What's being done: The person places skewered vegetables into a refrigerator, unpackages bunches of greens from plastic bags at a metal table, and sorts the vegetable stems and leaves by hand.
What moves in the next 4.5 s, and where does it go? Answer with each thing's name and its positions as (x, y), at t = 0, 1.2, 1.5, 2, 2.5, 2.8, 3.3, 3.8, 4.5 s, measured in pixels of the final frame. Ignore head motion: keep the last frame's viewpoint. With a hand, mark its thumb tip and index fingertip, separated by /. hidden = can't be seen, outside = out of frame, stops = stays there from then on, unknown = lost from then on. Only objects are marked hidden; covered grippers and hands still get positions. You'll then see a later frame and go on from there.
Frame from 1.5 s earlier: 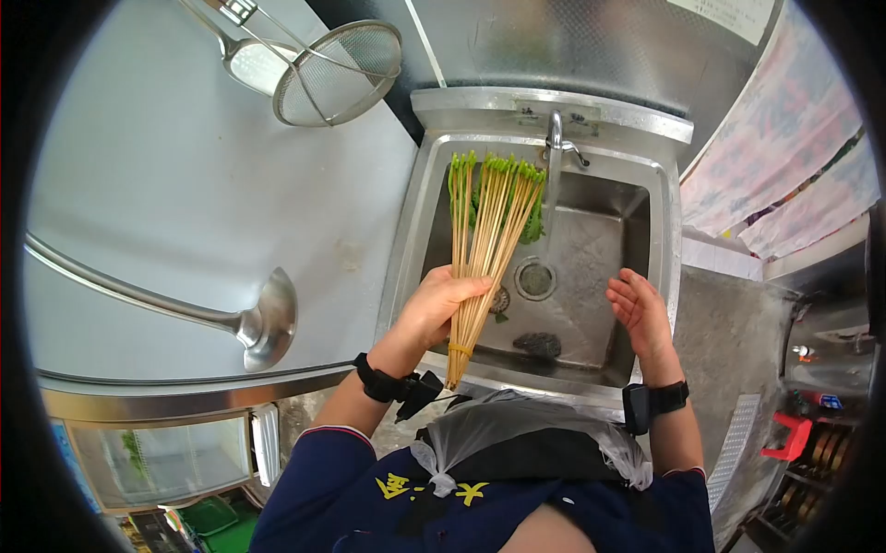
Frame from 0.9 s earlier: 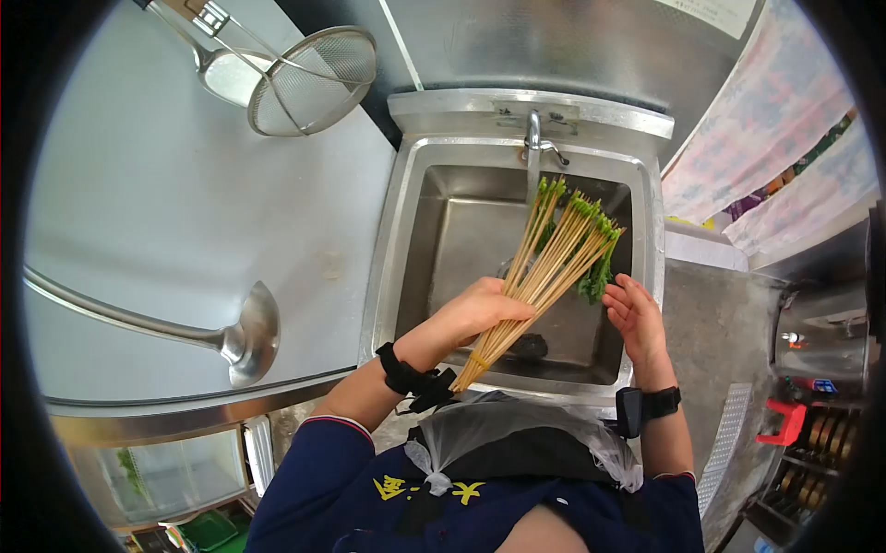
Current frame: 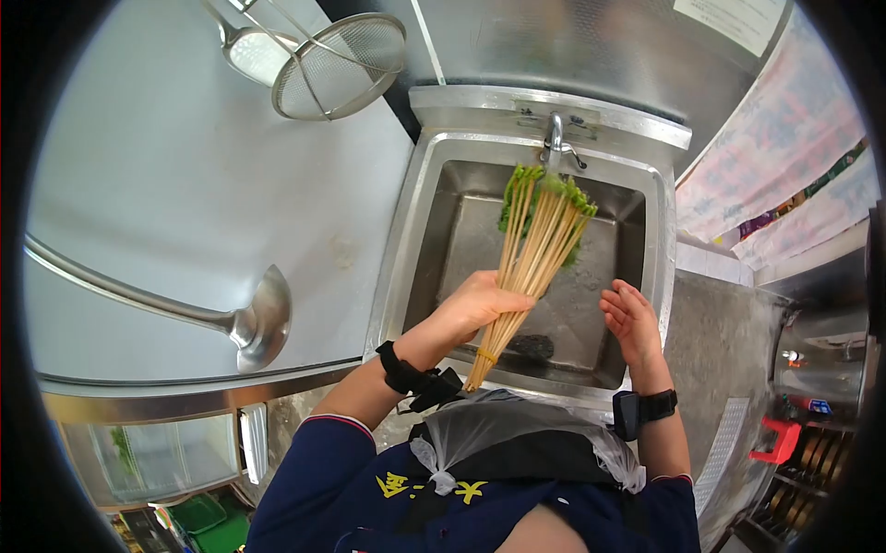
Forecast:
bundle of skewered leafy greens: (533, 256) (547, 266) (543, 268) (487, 258) (527, 260) (513, 259) (556, 267) (501, 233) (553, 259)
left hand: (534, 295)/(532, 288) (543, 302)/(548, 301) (537, 291)/(544, 301) (504, 298)/(508, 290) (536, 299)/(539, 295) (527, 307)/(528, 301) (552, 308)/(552, 305) (511, 263)/(507, 265) (545, 303)/(544, 301)
right hand: (625, 284)/(616, 281) (557, 253)/(544, 257) (562, 261)/(556, 259) (516, 241)/(503, 247) (545, 241)/(523, 245) (535, 248)/(512, 250) (579, 259)/(558, 263) (614, 270)/(600, 269) (645, 235)/(633, 235)

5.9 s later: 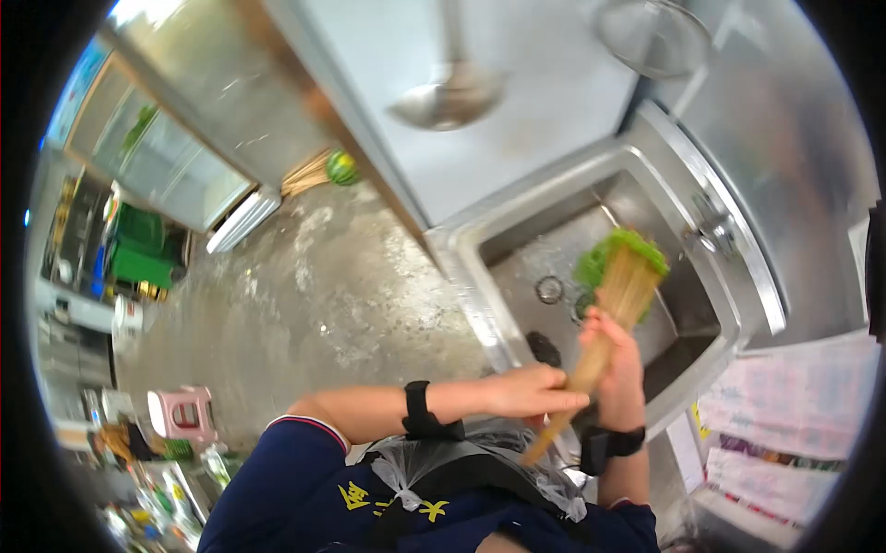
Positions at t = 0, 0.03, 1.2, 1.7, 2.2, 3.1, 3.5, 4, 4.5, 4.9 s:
bundle of skewered leafy greens: (619, 304) (616, 308) hidden hidden (180, 271) (90, 272) (103, 269) (107, 252) (110, 237) (108, 223)
glass refrigerator door: (155, 155) (155, 155) (155, 155) (155, 155) (155, 155) (155, 155) (155, 155) (155, 155) (150, 133) (151, 130)
left hand: (577, 393)/(559, 399) (565, 404)/(544, 414) unknown

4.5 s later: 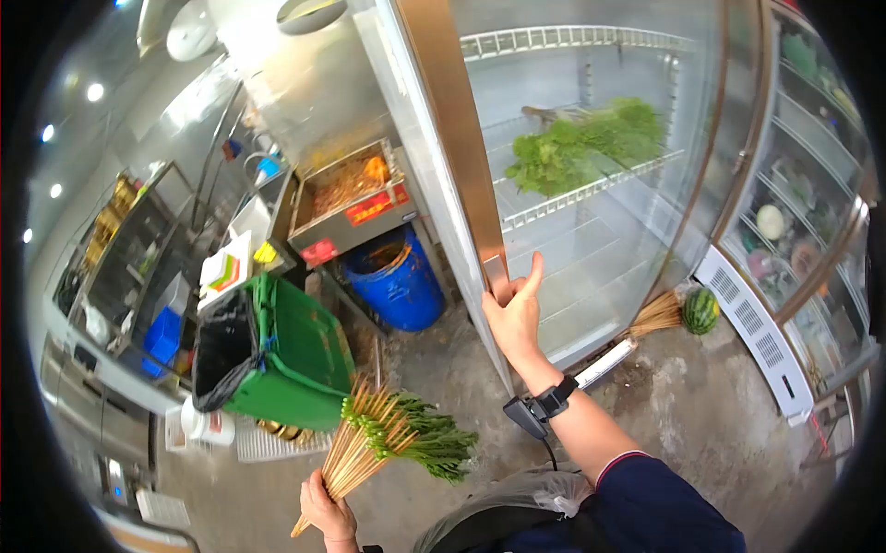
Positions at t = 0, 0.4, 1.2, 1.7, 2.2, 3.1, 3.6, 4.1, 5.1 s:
bundle of skewered leafy greens: (374, 440) (367, 391) outside outside outside (563, 6) (563, 6) (563, 6) hidden
glass refrigerator door: (588, 173) (639, 174) (794, 218) (798, 207) (792, 198) (781, 208) (780, 209) (686, 161) hidden
left hand: (332, 479)/(318, 467) (312, 422)/(308, 401) outside outside outside outside (456, 12)/(450, 27) (340, 494)/(345, 496) unknown
right hand: (490, 290)/(542, 254) (523, 339)/(584, 296) (799, 423)/(794, 399) (806, 400)/(808, 394) (804, 415)/(799, 404) (786, 415)/(782, 416) (745, 436)/(732, 430) (570, 364)/(561, 376) unknown

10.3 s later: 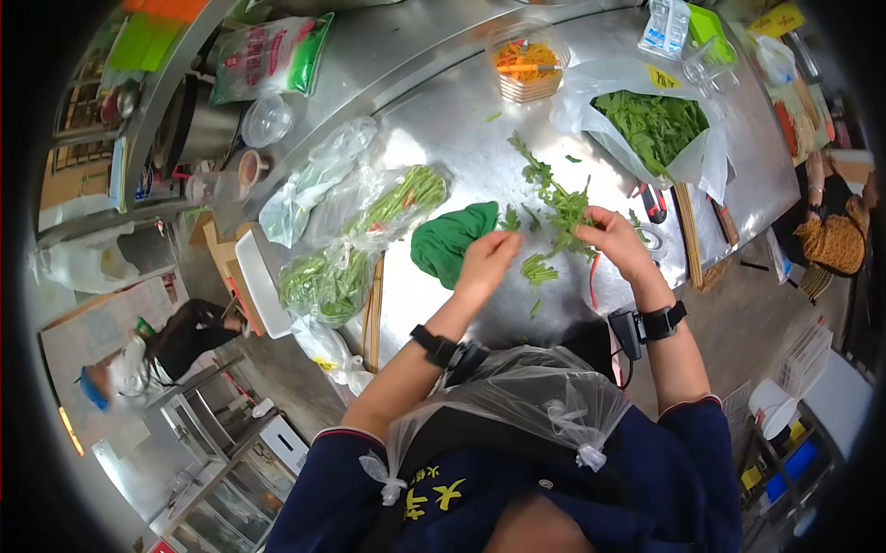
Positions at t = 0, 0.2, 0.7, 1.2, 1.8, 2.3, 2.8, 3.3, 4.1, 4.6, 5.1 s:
handful of leafy green sprigs: (569, 218) (542, 256) (526, 287) (508, 336) (602, 236) (644, 227) (628, 222) (594, 219) (545, 248) (652, 127) hidden
left hand: (518, 236)/(520, 237) (532, 226)/(536, 230) (501, 261)/(507, 267) (483, 289)/(481, 309) (517, 228)/(507, 222) (527, 228)/(523, 227) (542, 227)/(538, 227) (554, 191)/(539, 186) (540, 256)/(532, 228) (538, 193)/(535, 192) (547, 153)/(538, 158)
right hand: (574, 227)/(575, 224) (551, 264)/(554, 255) (524, 274)/(519, 265) (496, 318)/(491, 322) (596, 230)/(605, 224) (632, 226)/(629, 222) (615, 227)/(616, 216) (603, 219)/(602, 211) (546, 246)/(548, 244) (654, 140)/(656, 110) (682, 174)/(685, 159)

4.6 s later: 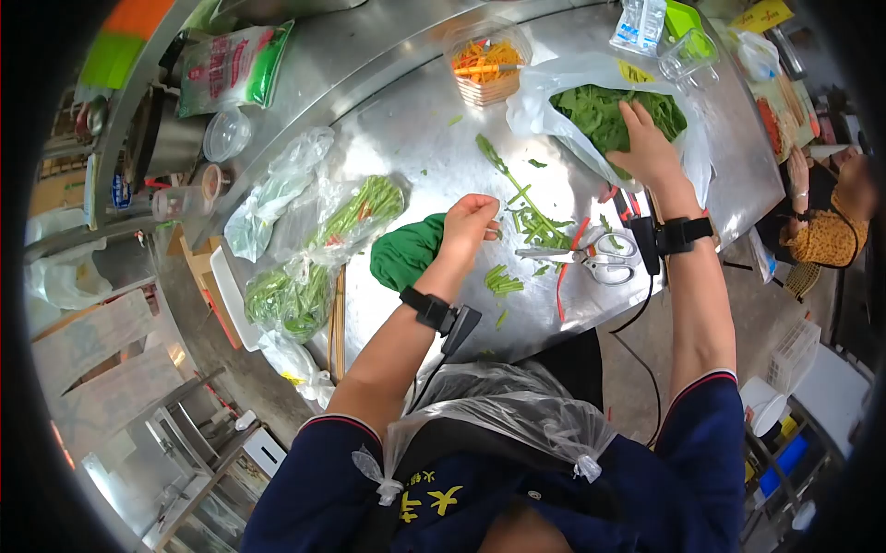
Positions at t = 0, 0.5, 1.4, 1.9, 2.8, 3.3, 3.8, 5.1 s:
long green vegetable stem: (507, 171) (510, 176) (467, 266) (469, 253) (453, 277) (468, 248) (442, 289) (442, 289)
small clump of green leaves: (543, 231) (543, 231) (542, 232) (539, 225) (478, 233) (543, 248) (610, 105) hidden
white plastic bag with yellow label: (295, 366) (295, 366) (295, 366) (295, 366) (295, 366) (295, 366) (295, 366) (314, 262)
left hand: (497, 201)/(495, 200) (508, 158)/(498, 163) (476, 281)/(473, 273) (463, 281)/(467, 277) (438, 287)/(447, 266) (459, 293)/(461, 263) (348, 379)/(353, 377) (324, 401)/(336, 394)
right hand: (624, 139)/(625, 107) (652, 175)/(656, 158) (565, 247)/(564, 233) (559, 232)/(555, 225) (475, 242)/(474, 224) (527, 266)/(527, 232) (620, 97)/(618, 88) (322, 321)/(285, 274)

